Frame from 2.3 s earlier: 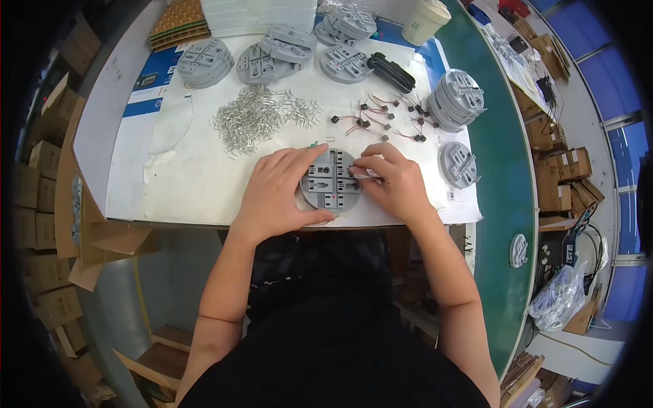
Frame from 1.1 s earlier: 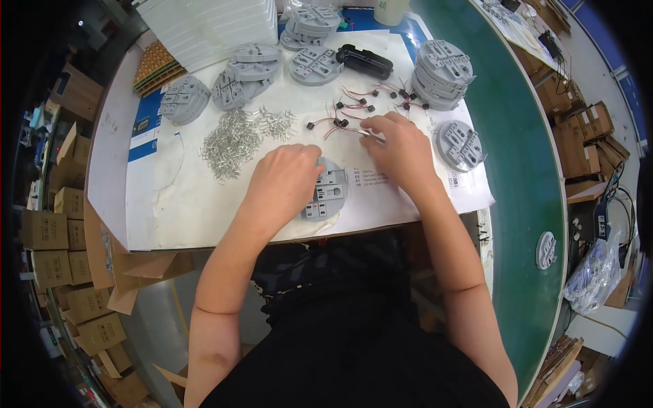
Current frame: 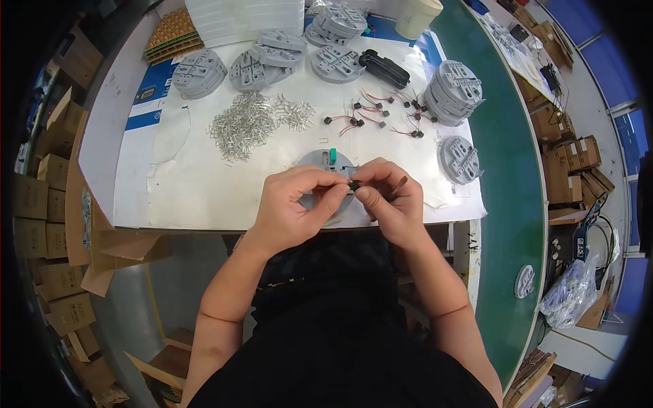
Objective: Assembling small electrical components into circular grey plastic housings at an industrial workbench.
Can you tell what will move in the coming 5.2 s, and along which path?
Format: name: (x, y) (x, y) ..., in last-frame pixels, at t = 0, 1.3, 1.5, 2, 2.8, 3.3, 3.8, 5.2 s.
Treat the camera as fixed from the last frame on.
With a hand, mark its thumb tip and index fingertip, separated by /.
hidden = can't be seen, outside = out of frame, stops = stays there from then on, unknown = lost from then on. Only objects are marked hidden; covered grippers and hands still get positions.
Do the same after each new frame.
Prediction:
metal tweezers: (393, 192) (355, 187) (345, 188) (387, 168) (360, 154) (336, 179) (324, 179) hidden
small green plastic block: (333, 155) (333, 155) (333, 155) (333, 155) (285, 175) hidden hidden hidden
left hand: (343, 191)/(340, 183) (324, 189)/(322, 183) (331, 197)/(327, 181) (335, 208)/(327, 171) (329, 212)/(320, 162) (338, 217)/(308, 147) (343, 210)/(310, 147) (340, 210)/(311, 146)
right hand: (351, 196)/(354, 181) (356, 191)/(349, 182) (357, 192)/(351, 183) (384, 129)/(361, 171) (370, 150)/(372, 160) (340, 180)/(350, 179) (329, 181)/(348, 184) (334, 186)/(332, 181)

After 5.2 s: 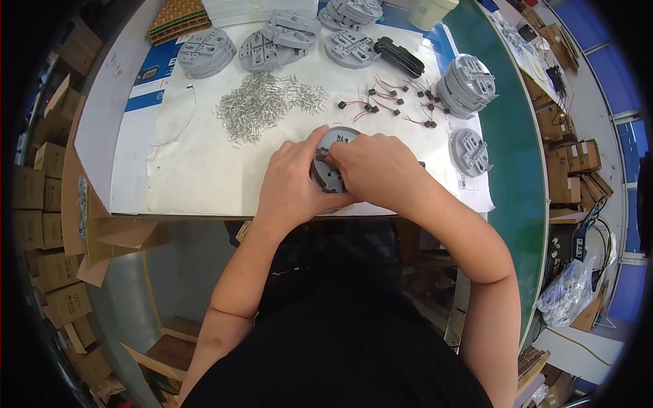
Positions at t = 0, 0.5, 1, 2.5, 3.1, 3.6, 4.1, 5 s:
round grey plastic housing: (335, 160) (329, 157) (286, 134) (441, 151) (530, 182) (551, 218) stops
round grey plastic housing: (470, 153) (470, 153) (470, 153) (470, 153) (470, 153) (406, 165) (347, 170) (344, 167)
metal tweezers: hidden (340, 169) (333, 164) (337, 200) hidden hidden (332, 100) (365, 106)
small green plastic block: hidden hidden hidden hidden (312, 163) (320, 142) (324, 136) (331, 146)
left hand: (351, 198)/(324, 131) (346, 205)/(324, 133) (346, 207)/(329, 132) (314, 167)/(319, 150) (312, 173)/(314, 159) (338, 195)/(327, 136) (341, 206)/(336, 137) (341, 200)/(338, 139)
right hand: (346, 172)/(343, 168) (347, 171)/(359, 172) (345, 168)/(364, 172) (345, 193)/(353, 158) (534, 172)/(534, 181) (435, 167)/(444, 177) (337, 130)/(341, 122) (355, 136)/(364, 128)

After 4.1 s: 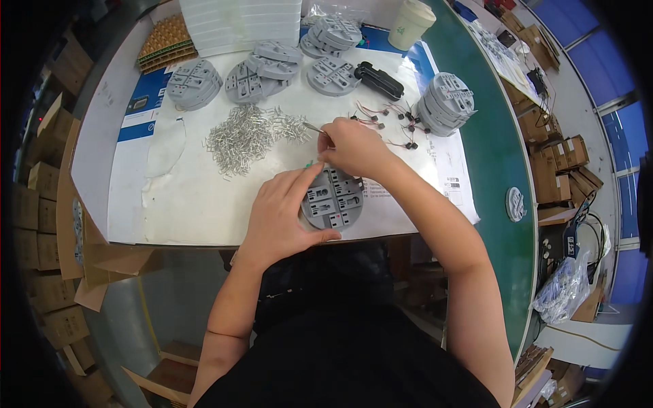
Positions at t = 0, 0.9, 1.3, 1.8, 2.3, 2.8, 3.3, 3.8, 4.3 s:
metal tweezers: (315, 129) (347, 133) (354, 202) (342, 208) (361, 145) (376, 145) (405, 166) (365, 182) (342, 195)
small green plastic block: (309, 166) (315, 176) (311, 175) (329, 170) (334, 171) stops
small black component with red wires: (323, 134) (323, 134) (323, 134) (323, 134) (323, 134) (348, 101) (359, 169) (352, 197) (353, 198)
left hand: (329, 231)/(320, 167) (328, 226)/(322, 168) (325, 208)/(317, 167) (323, 179)/(324, 163) (330, 180)/(333, 164) (317, 146)/(306, 117) (349, 173)/(347, 170) (332, 199)/(326, 197) (331, 201)/(327, 190)
right hand: (321, 158)/(325, 149) (338, 164)/(347, 155) (352, 198)/(350, 180) (338, 202)/(345, 190) (352, 157)/(352, 145) (343, 117)/(343, 105) (358, 176)/(359, 161) (360, 204)/(358, 191) (360, 202)/(358, 197)

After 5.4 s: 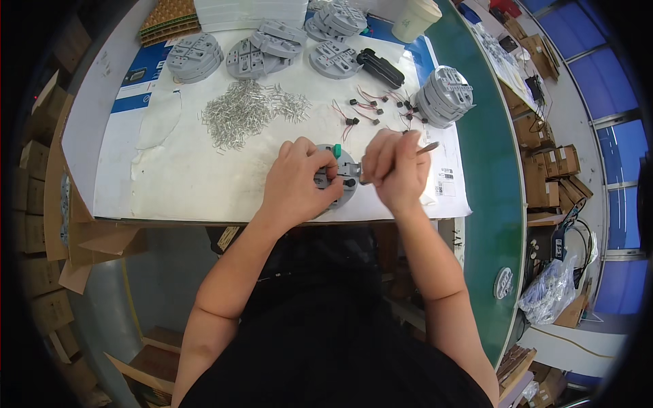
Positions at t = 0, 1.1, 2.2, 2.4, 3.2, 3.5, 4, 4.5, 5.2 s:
round grey plastic housing: (334, 176) (320, 169) (324, 168) (324, 168) (324, 169) (328, 171) (530, 129) (528, 217) (528, 217)
round grey plastic housing: (451, 89) (451, 89) (451, 89) (451, 89) (451, 89) (451, 89) (451, 89) (451, 89) (318, 177)
metal tweezers: (400, 162) hidden hidden hidden hidden hidden hidden (489, 110) (396, 97)
small green plastic block: (337, 151) hidden hidden hidden hidden hidden (275, 163) (287, 169) (310, 154)
left hand: (335, 183)/(328, 177) (319, 211)/(297, 136) (321, 208)/(306, 140) (322, 208)/(306, 139) (326, 210)/(307, 141) (313, 204)/(304, 143) (280, 172)/(285, 161) (288, 177)/(291, 163) (313, 203)/(307, 142)
right hand: (401, 134)/(381, 172) (341, 173)/(355, 179) (325, 174)/(343, 184) (322, 174)/(338, 184) (322, 177)/(343, 186) (328, 173)/(344, 180) (506, 131)/(511, 126) (474, 110)/(472, 132) (348, 154)/(359, 152)

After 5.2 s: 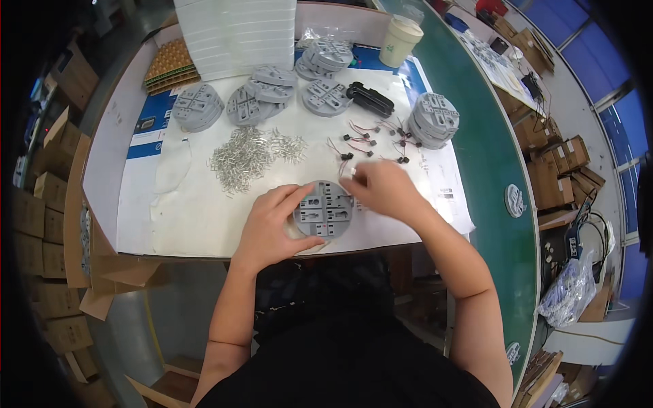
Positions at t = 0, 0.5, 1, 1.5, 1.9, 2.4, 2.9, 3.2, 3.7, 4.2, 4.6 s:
metal tweezers: (389, 125) (304, 138) (320, 141) (354, 156) (341, 145) (343, 228) (336, 217) (336, 216) (335, 223) (352, 161) (377, 150)
small green plastic block: (310, 192) (309, 196) (308, 200) (305, 194) (304, 194) (294, 189) (313, 179) (312, 178) (323, 184) (329, 186) (330, 186)
left hand: (318, 236)/(307, 181) (316, 243)/(313, 193) (316, 244)/(313, 192) (318, 240)/(309, 183) (319, 240)/(310, 185) (309, 207)/(303, 173) (314, 188)/(313, 172) (312, 188)/(311, 172) (326, 192)/(324, 178) (331, 196)/(329, 182) (337, 166)/(329, 146)
right hand: (348, 187)/(358, 183) (314, 161)/(315, 154) (338, 167)/(335, 162) (339, 187)/(343, 177) (333, 181)/(340, 172) (341, 214)/(337, 199) (334, 215)/(331, 194) (332, 215)/(329, 187) (328, 214)/(335, 190) (347, 167)/(347, 155) (346, 173)/(345, 168)

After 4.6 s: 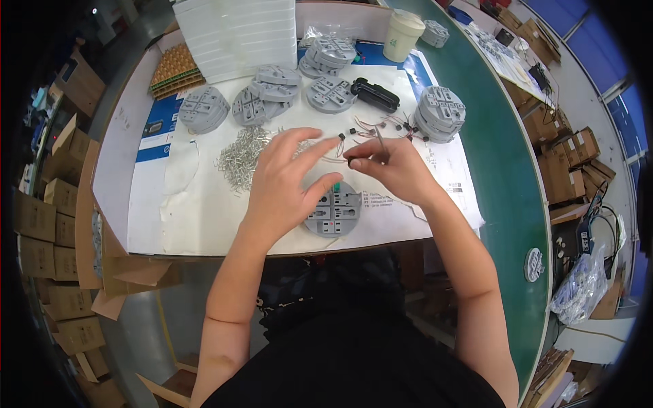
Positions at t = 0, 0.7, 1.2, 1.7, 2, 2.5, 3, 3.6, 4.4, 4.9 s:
round grey plastic housing: (333, 209) (333, 209) (333, 209) (333, 209) (333, 209) (334, 207) (334, 206) (339, 210) (354, 200) (355, 199)
metal tweezers: (382, 145) (398, 193) (400, 190) (402, 196) (399, 191) (344, 212) (359, 193) (364, 196) (353, 198) (348, 203)
small black component with red wires: (352, 161) (351, 190) (356, 196) (358, 201) (355, 197) (354, 203) (353, 209) hidden hidden hidden
left hand: (341, 163)/(331, 143) (335, 197)/(334, 190) (345, 204)/(341, 198) (344, 201)/(345, 202) (348, 198)/(346, 203) (333, 216)/(331, 207) (339, 213)/(336, 205) (340, 232)/(341, 182) (353, 237)/(339, 169) (357, 239)/(339, 175)
right hand: (351, 169)/(350, 164) (351, 198)/(350, 185) (355, 204)/(353, 189) (359, 206)/(357, 192) (358, 206)/(357, 190) (365, 213)/(360, 207) (367, 178)/(370, 197) (370, 171)/(349, 198) (366, 201)/(380, 205) (359, 206)/(374, 211)

